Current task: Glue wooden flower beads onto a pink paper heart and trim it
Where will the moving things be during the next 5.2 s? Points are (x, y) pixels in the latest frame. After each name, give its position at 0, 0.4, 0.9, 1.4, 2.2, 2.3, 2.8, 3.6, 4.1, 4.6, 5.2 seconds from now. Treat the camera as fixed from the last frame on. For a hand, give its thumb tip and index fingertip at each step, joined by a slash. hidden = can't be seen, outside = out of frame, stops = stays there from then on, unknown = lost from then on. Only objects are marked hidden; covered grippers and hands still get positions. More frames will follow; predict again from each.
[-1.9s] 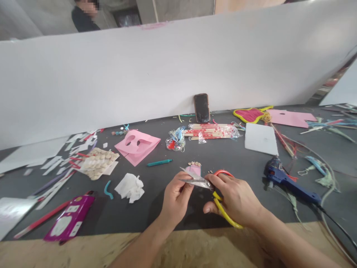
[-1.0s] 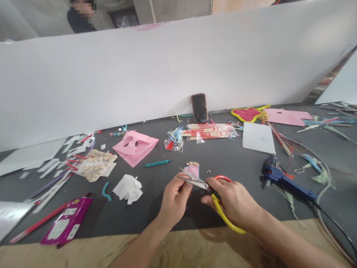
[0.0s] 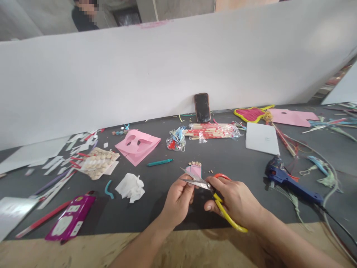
scissors with yellow and red handles: (211, 188) (213, 188) (212, 187) (212, 188) (213, 186) (218, 174) (231, 161) (237, 160) stops
left hand: (193, 180)/(195, 190) (195, 180)/(196, 184) (193, 179)/(194, 186) (194, 180)/(195, 190) (194, 180)/(198, 186) (196, 180)/(199, 186) (180, 173)/(181, 174) (176, 152)/(174, 152) (185, 153)/(184, 155) (208, 167)/(211, 171) (210, 167)/(212, 170)
right hand: (204, 203)/(207, 186) (205, 197)/(211, 189) (203, 201)/(208, 182) (203, 202)/(207, 182) (207, 192)/(213, 183) (213, 181)/(218, 173) (233, 169)/(231, 156) (240, 162)/(233, 161) (244, 162)/(236, 161) (241, 163)/(233, 161) (240, 163)/(233, 162)

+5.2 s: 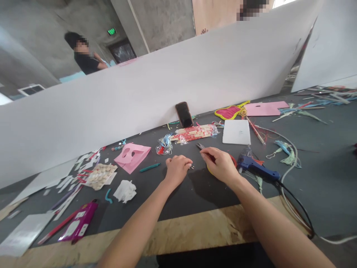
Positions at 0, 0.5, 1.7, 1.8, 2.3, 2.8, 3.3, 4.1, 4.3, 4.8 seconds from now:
scissors with yellow and red handles: (205, 152) (205, 152) (210, 155) (211, 155) (202, 146) (193, 158) (186, 172) (185, 177) stops
left hand: (189, 163)/(192, 165) (168, 179)/(168, 179) (162, 171)/(165, 173) (162, 170)/(165, 174) (167, 169)/(170, 167) (161, 167)/(167, 166) (161, 168)/(165, 170) (164, 170)/(167, 173) stops
right hand: (204, 155)/(200, 154) (207, 151)/(202, 150) (215, 160)/(213, 153) (214, 164)/(215, 157) (204, 153)/(206, 144) (184, 170)/(186, 153) (179, 185)/(180, 166) (179, 187)/(179, 170) (179, 187)/(180, 171) (179, 186)/(181, 173)

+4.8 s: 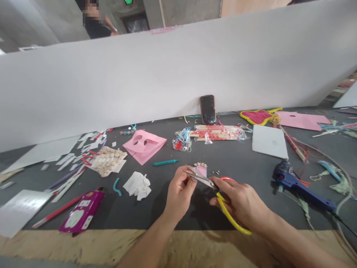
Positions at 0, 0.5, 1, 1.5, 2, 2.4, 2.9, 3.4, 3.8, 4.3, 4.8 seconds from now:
scissors with yellow and red handles: (216, 188) (216, 185) (216, 186) (216, 185) (216, 185) (218, 186) (260, 156) (255, 159) (253, 161) (223, 178) (219, 182)
left hand: (195, 175)/(197, 180) (196, 174)/(197, 176) (196, 174)/(197, 177) (196, 174)/(197, 177) (196, 174)/(196, 177) (184, 168)/(186, 169) (188, 169)/(190, 169) (192, 171)/(193, 171) (194, 172)/(195, 172) (192, 171)/(194, 171) (195, 173)/(197, 173)
right hand: (212, 197)/(211, 180) (212, 195)/(210, 177) (212, 196)/(210, 177) (212, 196)/(210, 177) (213, 197)/(210, 177) (215, 197)/(212, 176) (253, 153)/(248, 149) (248, 157)/(242, 152) (243, 161)/(240, 154) (219, 189)/(218, 170) (215, 195)/(214, 176)

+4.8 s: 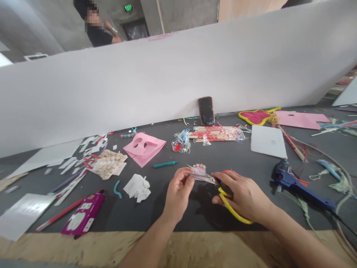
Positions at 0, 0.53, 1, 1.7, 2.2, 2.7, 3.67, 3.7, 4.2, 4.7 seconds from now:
left hand: (193, 174)/(195, 174) (196, 177)/(197, 180) (195, 177)/(197, 181) (195, 177)/(195, 181) (194, 177)/(196, 182) (195, 177)/(195, 179) (194, 178)/(197, 182) (195, 178)/(197, 182) (196, 179)/(198, 185) (195, 178)/(196, 181)
right hand: (213, 196)/(212, 176) (212, 198)/(213, 179) (210, 197)/(211, 182) (207, 207)/(210, 178) (210, 198)/(210, 182) (208, 199)/(211, 180) (208, 199)/(210, 179) (208, 198)/(210, 180) (209, 197)/(215, 188) (207, 205)/(212, 179)

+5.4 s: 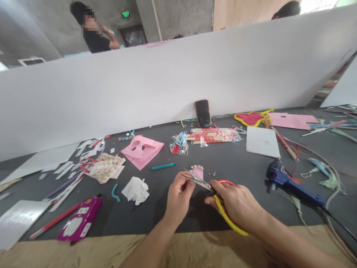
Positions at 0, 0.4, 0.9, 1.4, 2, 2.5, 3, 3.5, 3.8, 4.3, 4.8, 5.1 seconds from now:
right hand: (207, 196)/(212, 188) (204, 202)/(208, 181) (204, 199)/(208, 183) (206, 196)/(213, 190) (204, 207)/(209, 180) (203, 208)/(208, 178) (205, 198)/(207, 182) (207, 196)/(211, 186) (205, 200)/(209, 181) (203, 202)/(208, 181) (207, 196)/(213, 190) (204, 201)/(209, 182)

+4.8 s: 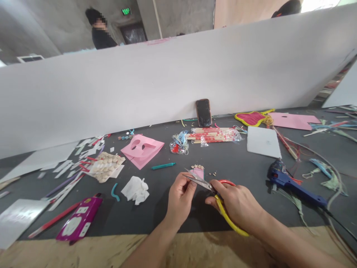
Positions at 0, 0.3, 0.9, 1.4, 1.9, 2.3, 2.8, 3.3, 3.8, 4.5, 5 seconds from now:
right hand: (207, 196)/(213, 190) (204, 202)/(210, 183) (205, 200)/(210, 187) (206, 197)/(215, 192) (204, 205)/(210, 181) (204, 204)/(209, 183) (207, 196)/(213, 190) (205, 200)/(210, 182) (205, 199)/(209, 185) (205, 199)/(209, 183) (204, 207)/(208, 182)

